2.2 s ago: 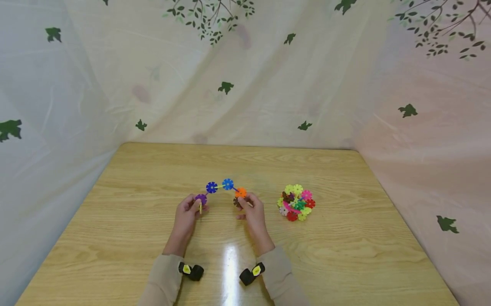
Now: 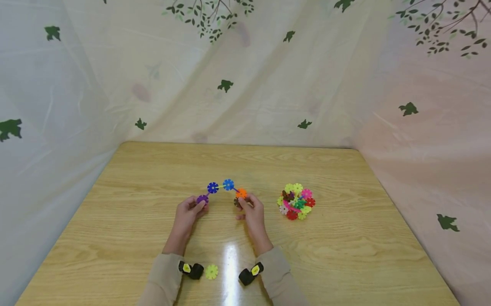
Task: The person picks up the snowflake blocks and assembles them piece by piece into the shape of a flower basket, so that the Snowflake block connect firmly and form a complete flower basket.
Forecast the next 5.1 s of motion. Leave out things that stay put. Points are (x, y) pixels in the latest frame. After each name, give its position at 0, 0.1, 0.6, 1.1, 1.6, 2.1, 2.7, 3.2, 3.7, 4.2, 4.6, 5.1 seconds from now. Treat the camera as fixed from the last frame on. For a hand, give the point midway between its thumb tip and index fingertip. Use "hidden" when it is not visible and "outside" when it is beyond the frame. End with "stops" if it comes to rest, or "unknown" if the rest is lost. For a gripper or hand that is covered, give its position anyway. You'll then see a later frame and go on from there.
multicolored snowflake block chain: (221, 186) (221, 186) (224, 186) (224, 187) (221, 190) (211, 203) (206, 213) stops
brown snowflake block: (237, 201) (237, 202) (241, 201) (241, 202) (240, 203) (232, 210) (228, 217) (235, 209) (236, 207) (237, 209) stops
left hand: (205, 203) (206, 203) (211, 204) (212, 204) (210, 201) (211, 197) (219, 205) (217, 205) (217, 206) (220, 209) stops
right hand: (240, 198) (240, 198) (244, 197) (245, 197) (243, 199) (234, 206) (227, 212) (234, 209) (235, 207) (234, 211) stops

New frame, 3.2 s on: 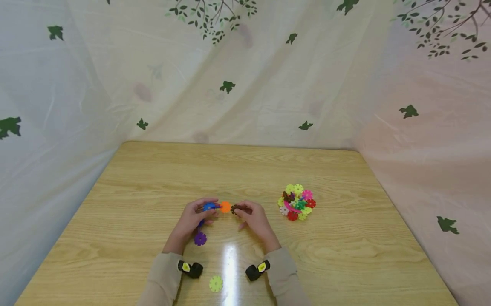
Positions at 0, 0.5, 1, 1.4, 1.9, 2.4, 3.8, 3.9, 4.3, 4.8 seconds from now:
multicolored snowflake block chain: (206, 212) (205, 212) (206, 214) (206, 215) (205, 215) (210, 202) (217, 187) (217, 186) (219, 186) (220, 184)
left hand: (218, 205) (218, 207) (221, 209) (221, 210) (220, 211) (216, 198) (204, 198) (204, 198) (203, 197) (202, 194)

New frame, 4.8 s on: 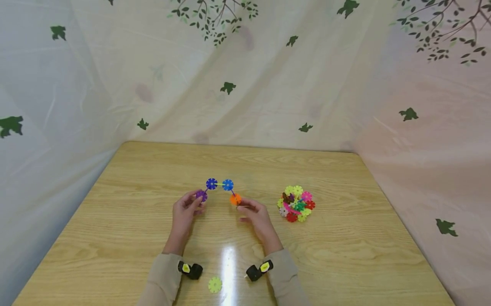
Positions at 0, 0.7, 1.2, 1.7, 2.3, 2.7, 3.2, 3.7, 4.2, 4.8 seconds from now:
multicolored snowflake block chain: (220, 184) (220, 187) (220, 186) (226, 191) (228, 191) (229, 190) (229, 190) (226, 192) (220, 185) (229, 187)
brown snowflake block: (242, 206) (236, 211) (236, 212) (238, 216) hidden hidden hidden hidden (245, 212) (242, 214)
left hand: (202, 195) (199, 194) (199, 194) (203, 197) (206, 198) (208, 199) (209, 200) (207, 203) (203, 200) (212, 202)

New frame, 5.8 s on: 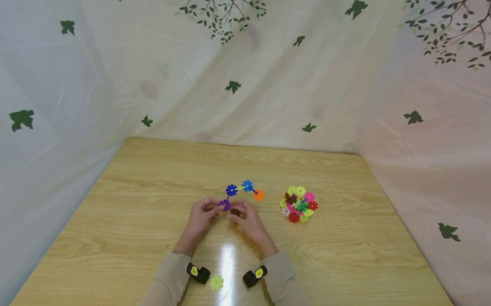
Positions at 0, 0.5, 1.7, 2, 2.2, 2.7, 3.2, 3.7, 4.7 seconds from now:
multicolored snowflake block chain: (239, 188) (242, 189) (237, 183) (232, 180) (235, 184) (236, 184) (233, 182) (232, 181) (236, 187)

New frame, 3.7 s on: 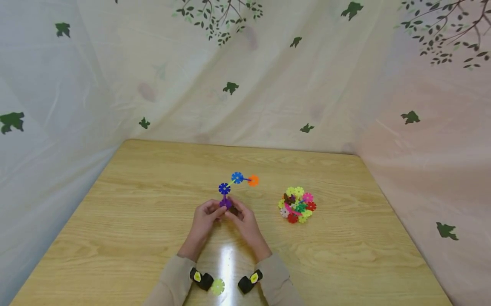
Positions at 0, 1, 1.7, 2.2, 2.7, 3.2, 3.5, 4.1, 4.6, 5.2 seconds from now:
multicolored snowflake block chain: (231, 183) (235, 188) (229, 182) (223, 181) (225, 183) (226, 184) (223, 182) (218, 182) (220, 184) (221, 186)
brown snowflake block: (232, 210) (234, 212) (223, 208) (213, 206) (211, 208) (214, 209) (210, 208) (204, 207) stops
left hand: (227, 207) (229, 209) (219, 202) (210, 199) (208, 199) (210, 201) (207, 199) (200, 198) stops
right hand: (228, 204) (229, 205) (227, 207) (227, 207) (221, 215) (219, 217) (220, 218) (218, 239) (214, 272) (215, 280)

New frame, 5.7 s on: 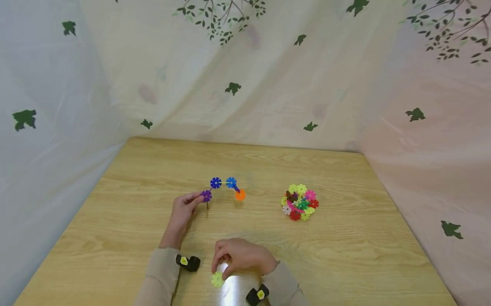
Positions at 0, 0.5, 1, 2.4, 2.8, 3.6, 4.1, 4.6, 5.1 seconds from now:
multicolored snowflake block chain: (224, 183) (225, 181) (231, 185) (235, 188) (238, 190) (238, 191) (236, 189) (242, 188) (255, 178)
yellow snowflake block: (218, 279) (216, 248) (227, 221) (229, 221) (230, 222) (225, 222) (218, 218) (223, 212) (233, 203)
brown snowflake block: (208, 205) (211, 205) (222, 211) (225, 212) (226, 214) (223, 213) (218, 210) (223, 206) (233, 195)
left hand: (205, 195) (208, 197) (218, 204) (222, 208) (224, 209) (221, 208) (217, 204) (222, 199) (231, 201)
right hand: (218, 276) (219, 247) (229, 222) (230, 221) (231, 221) (230, 222) (255, 206) (262, 202) (273, 196)

